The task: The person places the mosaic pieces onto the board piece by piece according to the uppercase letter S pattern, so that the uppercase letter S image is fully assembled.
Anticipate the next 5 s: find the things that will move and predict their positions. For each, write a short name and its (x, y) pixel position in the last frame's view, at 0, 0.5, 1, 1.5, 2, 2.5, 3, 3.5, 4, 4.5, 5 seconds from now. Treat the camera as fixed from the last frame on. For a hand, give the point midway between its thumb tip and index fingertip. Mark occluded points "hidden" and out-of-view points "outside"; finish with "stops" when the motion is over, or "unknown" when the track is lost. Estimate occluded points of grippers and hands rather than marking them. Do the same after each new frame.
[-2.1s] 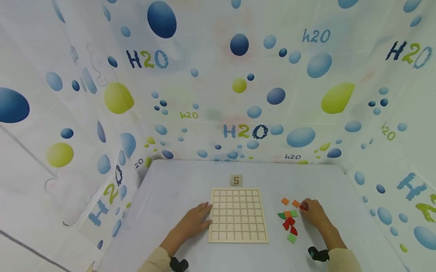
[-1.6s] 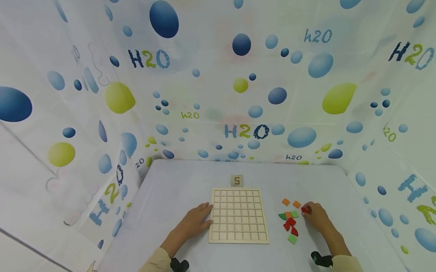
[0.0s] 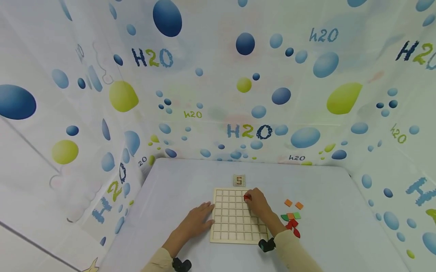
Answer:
orange square mosaic piece: (299, 206) (299, 206) (299, 206) (299, 206) (298, 205) (298, 205) (299, 201) (277, 193) (246, 195) (239, 200) (238, 199)
right hand: (240, 199) (239, 202) (255, 196) (295, 200) (294, 205) (292, 205) (290, 202) (270, 192) (239, 194) (232, 201) (232, 200)

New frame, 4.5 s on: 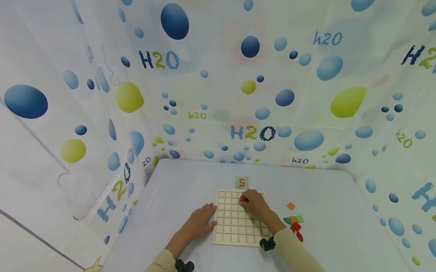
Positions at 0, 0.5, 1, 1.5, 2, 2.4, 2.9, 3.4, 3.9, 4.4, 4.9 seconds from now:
red quarter-circle mosaic piece: (296, 226) (296, 226) (296, 226) (296, 226) (296, 226) (296, 224) (295, 222) (282, 220) (278, 221) stops
right hand: (235, 203) (235, 202) (236, 202) (243, 200) (283, 211) (291, 226) (288, 225) (275, 221) (271, 220) (271, 223) (272, 225)

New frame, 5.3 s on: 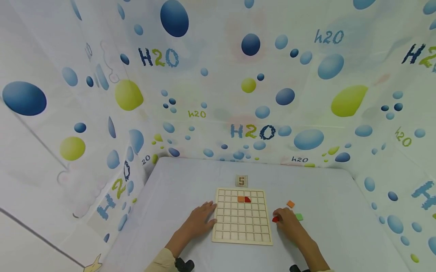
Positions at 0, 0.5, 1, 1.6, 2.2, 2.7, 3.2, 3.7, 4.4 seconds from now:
red quarter-circle mosaic piece: (276, 219) (276, 219) (261, 198) (235, 196) stops
right hand: (270, 220) (270, 220) (255, 198) (229, 197) (229, 201) (232, 200) (272, 195) (280, 200) (283, 204)

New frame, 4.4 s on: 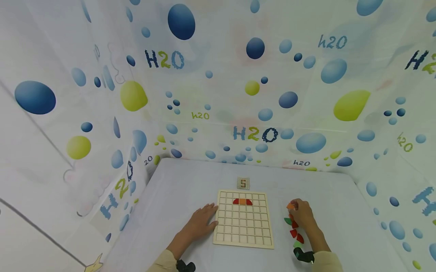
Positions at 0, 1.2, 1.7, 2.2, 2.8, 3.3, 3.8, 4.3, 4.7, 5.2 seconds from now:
orange square mosaic piece: (291, 206) (271, 202) (247, 201) (236, 207) stops
right hand: (285, 207) (265, 201) (240, 202) (230, 211) (230, 211) (231, 210) (272, 212) (280, 222) (276, 220) (273, 219)

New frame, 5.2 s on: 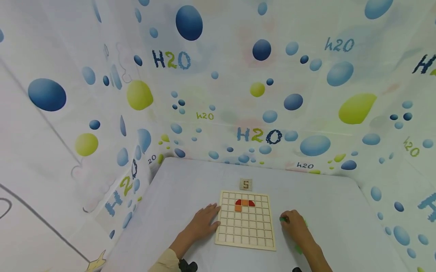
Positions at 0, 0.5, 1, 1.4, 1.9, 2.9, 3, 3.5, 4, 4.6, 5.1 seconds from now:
dark green quarter-circle mosaic piece: (284, 219) (267, 209) (245, 210) (238, 214) stops
orange square mosaic piece: (295, 219) (295, 219) (295, 219) (295, 219) (295, 219) (295, 219) (295, 219) (292, 217) (289, 214) (287, 215) (280, 212)
right hand: (276, 221) (258, 210) (236, 213) (231, 219) (232, 218) (242, 215) (250, 213) (284, 216) (282, 214) (281, 215) (274, 211)

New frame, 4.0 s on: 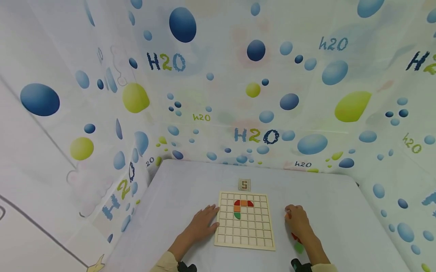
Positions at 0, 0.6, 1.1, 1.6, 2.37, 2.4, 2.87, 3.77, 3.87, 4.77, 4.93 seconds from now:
orange square mosaic piece: (288, 214) (285, 215) (278, 212) (254, 213) (243, 216) stops
red quarter-circle mosaic piece: (296, 226) (296, 226) (296, 226) (296, 226) (296, 226) (296, 226) (296, 226) (296, 226) (296, 226) (292, 221) (292, 219)
right hand: (281, 214) (280, 215) (273, 211) (247, 212) (237, 219) (237, 219) (237, 218) (288, 211) (291, 215) (286, 221) (287, 218)

